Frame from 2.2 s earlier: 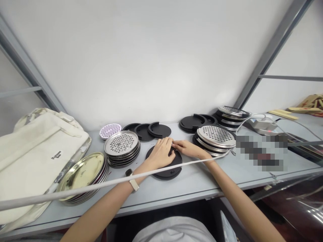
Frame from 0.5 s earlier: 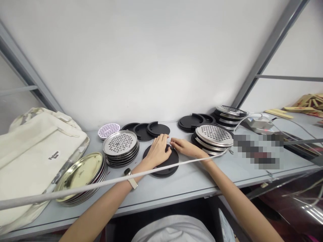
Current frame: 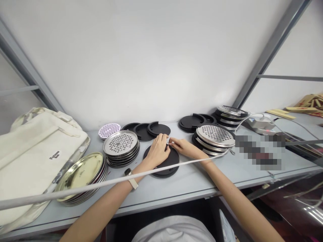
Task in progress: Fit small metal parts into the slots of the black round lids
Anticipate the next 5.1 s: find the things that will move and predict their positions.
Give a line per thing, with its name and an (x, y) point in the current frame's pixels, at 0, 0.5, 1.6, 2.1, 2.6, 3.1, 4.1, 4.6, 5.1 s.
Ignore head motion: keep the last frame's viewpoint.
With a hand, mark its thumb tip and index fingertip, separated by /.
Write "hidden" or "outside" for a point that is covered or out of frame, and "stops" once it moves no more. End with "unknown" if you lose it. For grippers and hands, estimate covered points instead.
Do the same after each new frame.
left hand: (167, 146)/(170, 140) (167, 146)/(170, 142) (168, 147)/(170, 141) (168, 147)/(171, 140) (169, 147)/(171, 139) (167, 147)/(172, 139) (168, 146)/(172, 145) stops
right hand: (171, 144)/(170, 147) (170, 145)/(166, 143) (170, 144)/(168, 145) (171, 143)/(168, 142) (172, 144)/(170, 144) (175, 139)/(175, 141) (243, 154)/(248, 160) (236, 152)/(237, 155) unknown

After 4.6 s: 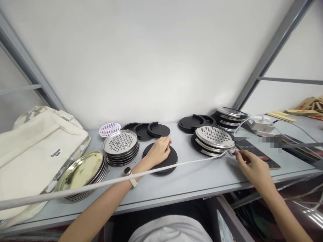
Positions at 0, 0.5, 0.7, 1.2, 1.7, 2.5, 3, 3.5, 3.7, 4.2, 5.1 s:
black round lid with perforated metal face: (160, 159) (160, 158) (160, 159) (160, 159) (159, 151) (156, 136) (204, 125) (219, 134) stops
white cable: (164, 168) (163, 169) (163, 169) (166, 168) (170, 166) (170, 166) (174, 173) (172, 173) (170, 175) (164, 173) (166, 170)
gold round metal tray: (80, 173) (80, 173) (80, 173) (80, 173) (80, 173) (80, 173) (80, 173) (80, 173) (80, 173) (80, 173) (117, 157)
left hand: (167, 146)/(172, 146) (166, 147)/(171, 146) (166, 146)/(172, 146) (172, 183)/(169, 155) (160, 159)/(170, 153) (158, 142)/(158, 134) (185, 115)/(185, 120) (204, 122)/(197, 121) (197, 126)/(193, 126) (120, 154)/(114, 154) (122, 186)/(136, 172)

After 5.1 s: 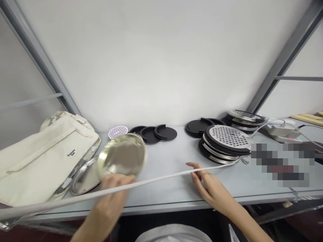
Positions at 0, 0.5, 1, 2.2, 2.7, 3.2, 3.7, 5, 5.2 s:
gold round metal tray: (122, 160) (176, 173) (176, 172) (177, 172) (177, 172) stops
lilac perforated disc: (118, 132) (118, 132) (118, 132) (117, 129) (150, 137) (178, 174) (176, 172) stops
left hand: (127, 188)/(140, 175) (166, 174)/(168, 172) (113, 131)/(113, 132) (113, 128)/(112, 129) (145, 131)/(146, 132) (173, 163)/(173, 169) (165, 152)/(165, 152) (167, 156)/(166, 158) (170, 161)/(165, 160)
right hand: (194, 175)/(187, 165) (195, 180)/(187, 177) (195, 179)/(188, 180) (195, 179)/(189, 175) (198, 175)/(193, 169) (198, 172)/(193, 167) (183, 177)/(173, 172) (179, 189)/(176, 161) (179, 190)/(176, 159)

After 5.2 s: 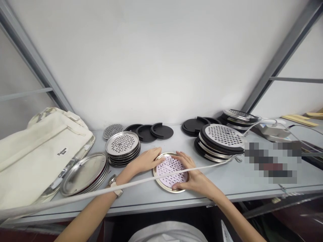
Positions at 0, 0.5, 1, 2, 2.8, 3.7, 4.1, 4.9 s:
left hand: (166, 160)/(161, 158) (164, 194)/(174, 154) (165, 194)/(176, 154) (167, 192)/(175, 155) (165, 191)/(175, 157) (169, 191)/(175, 156) (161, 199)/(170, 149) (155, 192)/(169, 150)
right hand: (174, 188)/(172, 158) (178, 196)/(171, 156) (176, 194)/(169, 157) (175, 189)/(170, 157) (175, 190)/(168, 161) (177, 168)/(169, 159) (180, 166)/(169, 159) (174, 174)/(167, 164)

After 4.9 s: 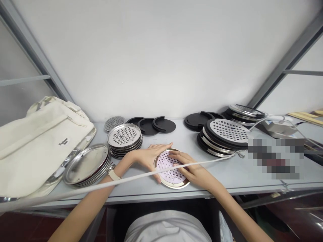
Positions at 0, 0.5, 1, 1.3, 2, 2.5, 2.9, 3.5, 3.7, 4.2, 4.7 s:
gold round metal tray: (173, 169) (173, 168) (173, 169) (173, 169) (172, 163) (170, 162) stops
lilac perforated disc: (171, 167) (171, 167) (171, 168) (171, 168) (170, 162) stops
left hand: (157, 183)/(172, 144) (159, 184)/(171, 144) (158, 186)/(173, 145) (157, 186)/(172, 146) (159, 181)/(172, 145) (161, 177)/(172, 146) (146, 132)/(140, 131) (140, 131)/(139, 131) (139, 131)/(139, 130) (138, 130)/(137, 132) (134, 122)/(134, 123)
right hand: (177, 167)/(169, 157) (177, 167)/(169, 155) (178, 165)/(170, 155) (178, 164)/(170, 153) (190, 151)/(183, 149) (181, 161)/(175, 157) stops

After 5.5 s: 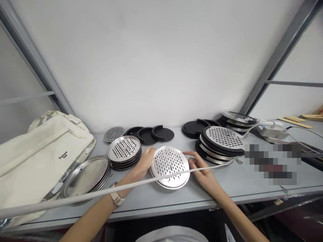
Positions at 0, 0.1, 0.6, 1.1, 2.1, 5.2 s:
gold round metal tray: (170, 172) (170, 173) (171, 174) (171, 173) (171, 172) (177, 169)
silver perforated metal lid: (170, 167) (171, 168) (170, 165) (171, 168) (170, 168) (178, 165)
left hand: (154, 147)/(157, 153) (155, 148)/(157, 154) (160, 151)/(158, 154) (159, 152)/(157, 156) (159, 153)/(157, 155) (156, 126)/(155, 126)
right hand: (190, 160)/(184, 154) (189, 159)/(184, 155) (187, 158)/(185, 158) (184, 160)/(184, 160) (183, 162)/(183, 160) unknown

